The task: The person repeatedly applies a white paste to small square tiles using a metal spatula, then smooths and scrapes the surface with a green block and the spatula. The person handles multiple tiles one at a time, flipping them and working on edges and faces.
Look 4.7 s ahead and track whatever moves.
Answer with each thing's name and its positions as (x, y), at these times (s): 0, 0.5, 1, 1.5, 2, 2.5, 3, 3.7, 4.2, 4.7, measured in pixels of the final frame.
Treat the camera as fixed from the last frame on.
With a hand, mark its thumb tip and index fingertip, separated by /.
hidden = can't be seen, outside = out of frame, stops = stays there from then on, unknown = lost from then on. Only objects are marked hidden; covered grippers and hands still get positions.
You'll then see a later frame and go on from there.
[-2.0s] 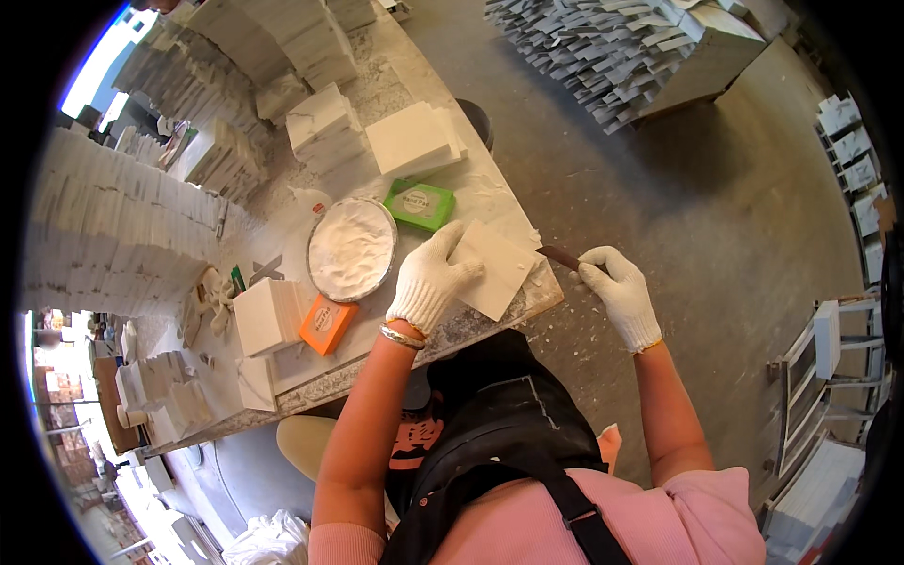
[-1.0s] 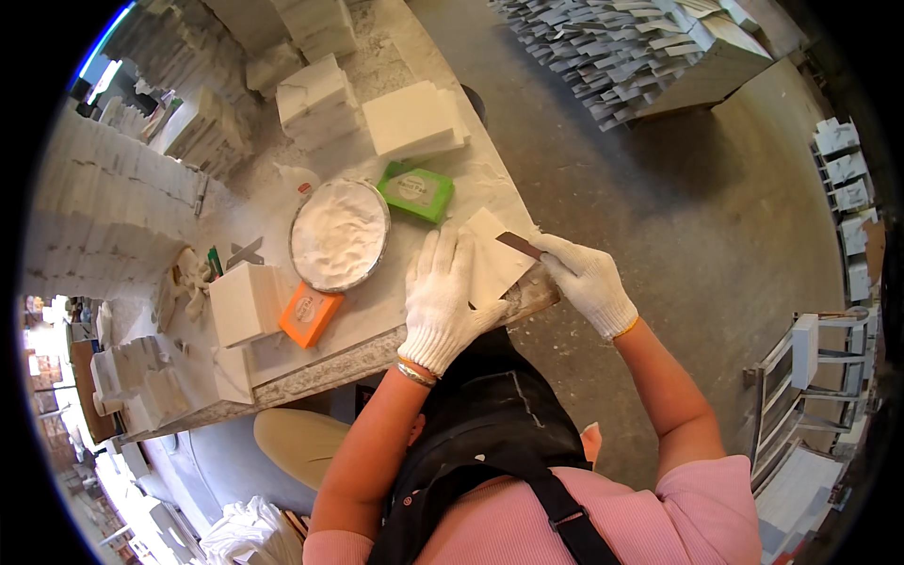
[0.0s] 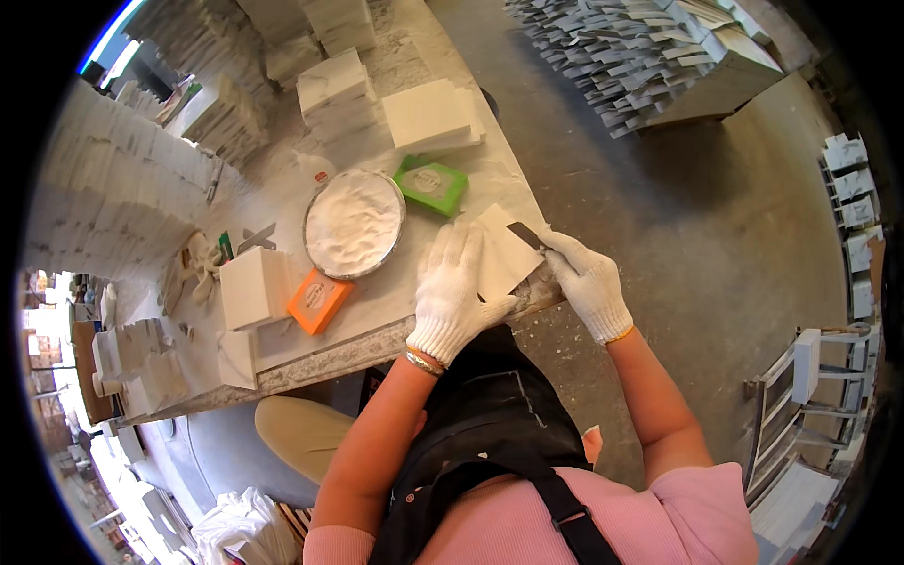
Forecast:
white square marble tile: (500, 254) (501, 255) (496, 258) (496, 258) (502, 251) (509, 250) (493, 233) (449, 249) (457, 262) (466, 261)
flat metal spatula blade: (527, 236) (521, 286) (539, 301) (560, 317) (588, 308) (590, 302) (576, 286) (442, 288) (442, 273) (443, 257)
left hand: (503, 296)/(476, 231) (505, 304)/(472, 226) (577, 310)/(542, 233) (584, 346)/(568, 351) (514, 306)/(492, 246) (520, 288)/(495, 222) (514, 272)/(456, 187) (480, 279)/(405, 219) (465, 262)/(443, 223) (445, 261)/(443, 239)
right hand: (551, 252)/(547, 232) (550, 299)/(537, 281) (595, 340)/(599, 288) (575, 364)/(577, 316) (595, 332)/(592, 297) (598, 327)/(590, 298) (591, 318)/(578, 300) (475, 291)/(473, 278) (515, 294)/(506, 283) (482, 242)/(454, 236)

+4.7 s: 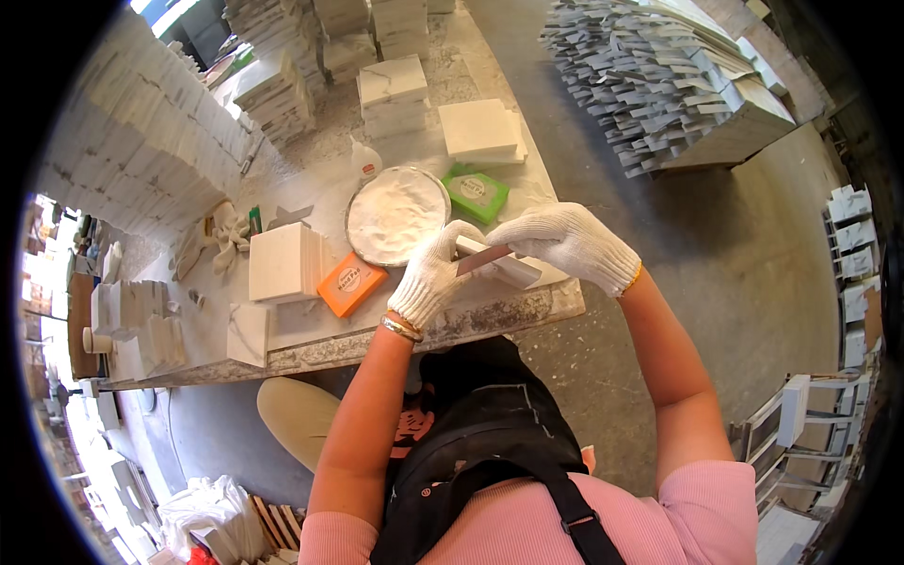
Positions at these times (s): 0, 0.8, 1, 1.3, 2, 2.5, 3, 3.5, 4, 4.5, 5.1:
white square marble tile: (501, 266) (501, 267) (502, 267) (501, 266) (502, 263) (500, 262) (500, 261) (497, 257) (495, 255) (504, 253) (502, 286)
flat metal spatula blade: (484, 257) (512, 262) (515, 259) (514, 256) (520, 247) (525, 244) (527, 246) (513, 238) (503, 238) (459, 253) (574, 272)
left hand: (478, 265)/(480, 244) (479, 256)/(477, 238) (489, 261)/(481, 240) (494, 265)/(482, 240) (490, 260)/(483, 240) (489, 260)/(481, 238) (487, 256)/(482, 238) (486, 257)/(483, 237) (485, 255)/(484, 236) (486, 250)/(480, 234) (482, 293)/(484, 276)
right hand: (522, 249)/(497, 239) (549, 265)/(533, 249) (552, 269)/(536, 251) (546, 271)/(534, 251) (545, 276)/(540, 251) (543, 273)/(539, 250) (541, 278)/(541, 252) (531, 271)/(526, 243) (523, 267)/(519, 238) (482, 275)/(474, 242) (588, 306)/(584, 277)

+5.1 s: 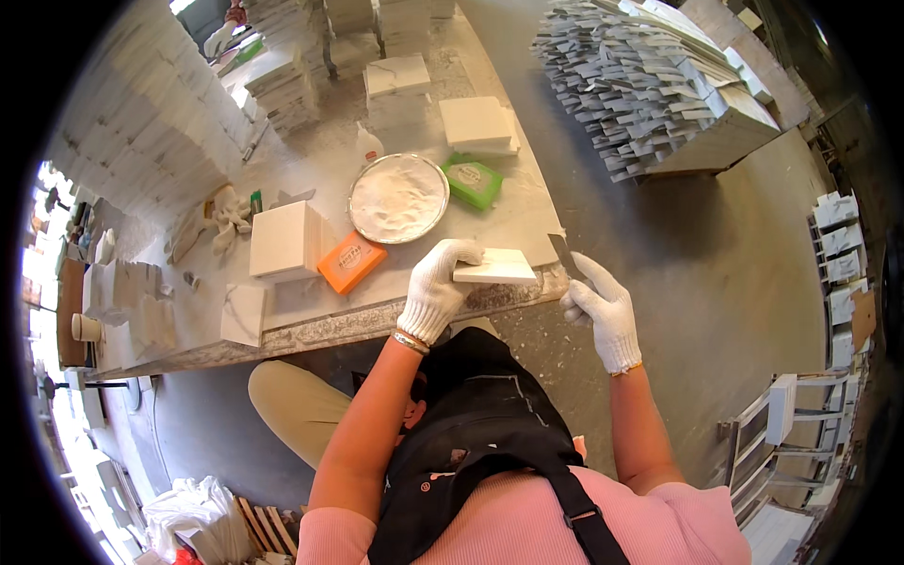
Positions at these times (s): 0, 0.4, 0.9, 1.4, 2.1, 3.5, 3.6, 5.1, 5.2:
white square marble tile: (494, 266) (494, 279) (492, 279) (491, 280) (493, 280) (494, 283) (493, 281) (419, 385) (415, 385)
flat metal spatula blade: (562, 254) (523, 279) (522, 277) (511, 288) (521, 282) (521, 244) (524, 244) hidden hidden
left hand: (474, 275)/(476, 258) (476, 298)/(484, 260) (470, 300)/(482, 260) (467, 301)/(483, 260) (464, 297)/(483, 259) (477, 299)/(485, 265) (478, 299)/(485, 264) (439, 368)/(460, 348) (437, 367)/(458, 351)
right hand: (576, 285)/(571, 259) (548, 294)/(535, 277) (542, 298)/(533, 277) (531, 307)/(522, 291) (544, 302)/(535, 285) (536, 268)/(524, 252) (535, 267)/(521, 252) (440, 371)/(441, 365) (439, 370)/(440, 365)

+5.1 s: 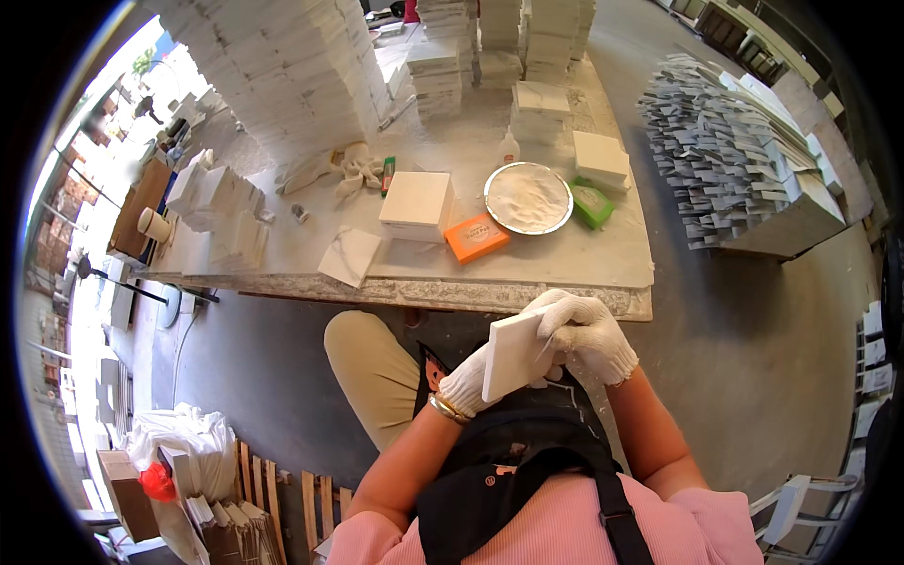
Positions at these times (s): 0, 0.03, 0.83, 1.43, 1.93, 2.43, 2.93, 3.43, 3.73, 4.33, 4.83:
white square marble tile: (516, 353) (512, 353) (500, 328) (515, 333) (524, 341) (484, 356) (470, 364) (502, 366) (504, 367) (494, 359) (477, 349)
green sanding block: (592, 203) (592, 203) (579, 205) (611, 211) (575, 286) (534, 316) (518, 332) (548, 308) (551, 302) (542, 304) (532, 335)
left hand: (536, 343)/(553, 336) (535, 342)/(551, 338) (487, 324)/(491, 303) (502, 323)/(507, 310) (518, 342)/(518, 319) (477, 353)/(483, 321) (461, 362)/(464, 333) (493, 366)/(495, 337) (493, 363)/(495, 337) (479, 360)/(480, 330) (475, 354)/(476, 320)
right hand: (547, 337)/(546, 335) (546, 337)/(545, 335) (576, 201)/(578, 190) (615, 227)/(622, 203) (568, 321)/(584, 270) (528, 354)/(539, 287) (514, 370)/(518, 303) (549, 350)/(553, 286) (547, 351)/(556, 288) (533, 352)/(543, 288) (531, 372)/(541, 303)

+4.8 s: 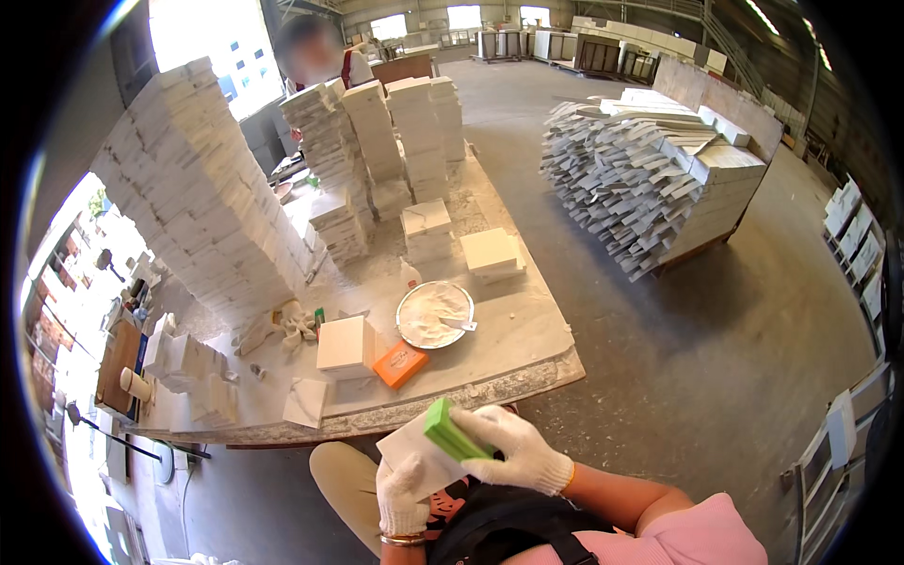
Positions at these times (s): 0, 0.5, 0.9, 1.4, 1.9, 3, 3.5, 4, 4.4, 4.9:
white square marble tile: (424, 455) (446, 456) (449, 457) (420, 450) (449, 455) (462, 462) (432, 444) (439, 443) (438, 444) (422, 441)
green sanding block: (456, 432) (471, 405) (476, 400) (456, 441) (474, 396) (464, 434) (456, 437) (471, 423) (471, 418) (466, 430)
left hand: (421, 460)/(418, 432) (434, 457)/(429, 430) (436, 457)/(434, 430) (421, 453)/(419, 428) (436, 456)/(433, 431) (449, 455)/(456, 438) (433, 451)/(431, 432) (436, 451)/(434, 429) (430, 451)/(429, 430) (424, 450)/(423, 428)
right hand: (470, 462)/(458, 404) (478, 445)/(470, 390) (478, 439)/(472, 381) (472, 465)/(457, 413) (478, 434)/(472, 381) (488, 448)/(460, 411) (477, 450)/(457, 414) (477, 445)/(471, 404) (478, 448)/(473, 400) (477, 457)/(468, 403)

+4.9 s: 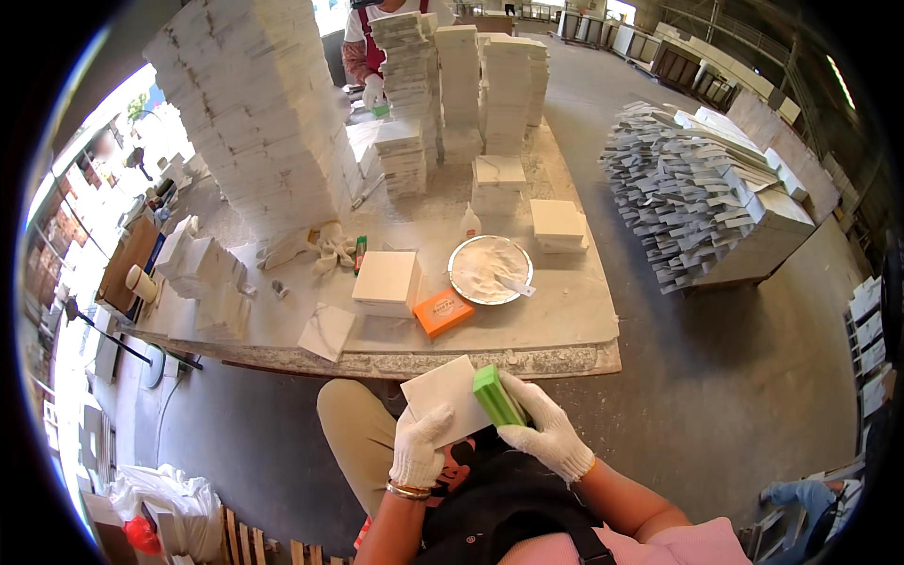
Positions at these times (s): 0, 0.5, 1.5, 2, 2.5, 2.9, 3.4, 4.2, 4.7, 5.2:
white square marble tile: (446, 401) (458, 405) (446, 405) (462, 408) (445, 404) (436, 397) (471, 410) (457, 398) (476, 402) (479, 398)
green sanding block: (499, 400) (506, 384) (502, 404) (500, 377) (496, 401) (488, 412) (509, 367) (507, 397) (521, 374) (566, 332)
left hand: (448, 412)/(448, 387) (454, 410)/(454, 385) (447, 411)/(446, 389) (455, 414)/(453, 388) (449, 413)/(447, 386) (443, 408)/(443, 383) (461, 413)/(460, 388) (461, 407)/(460, 379) (473, 408)/(471, 381) (478, 405)/(477, 378)
right hand: (505, 431)/(505, 372) (509, 414)/(511, 360) (510, 435)/(508, 379) (500, 419)/(503, 362) (501, 434)/(503, 375) (499, 442)/(497, 383) (507, 406)/(512, 352) (515, 428)/(518, 369) (523, 413)/(527, 359) (559, 360)/(570, 318)

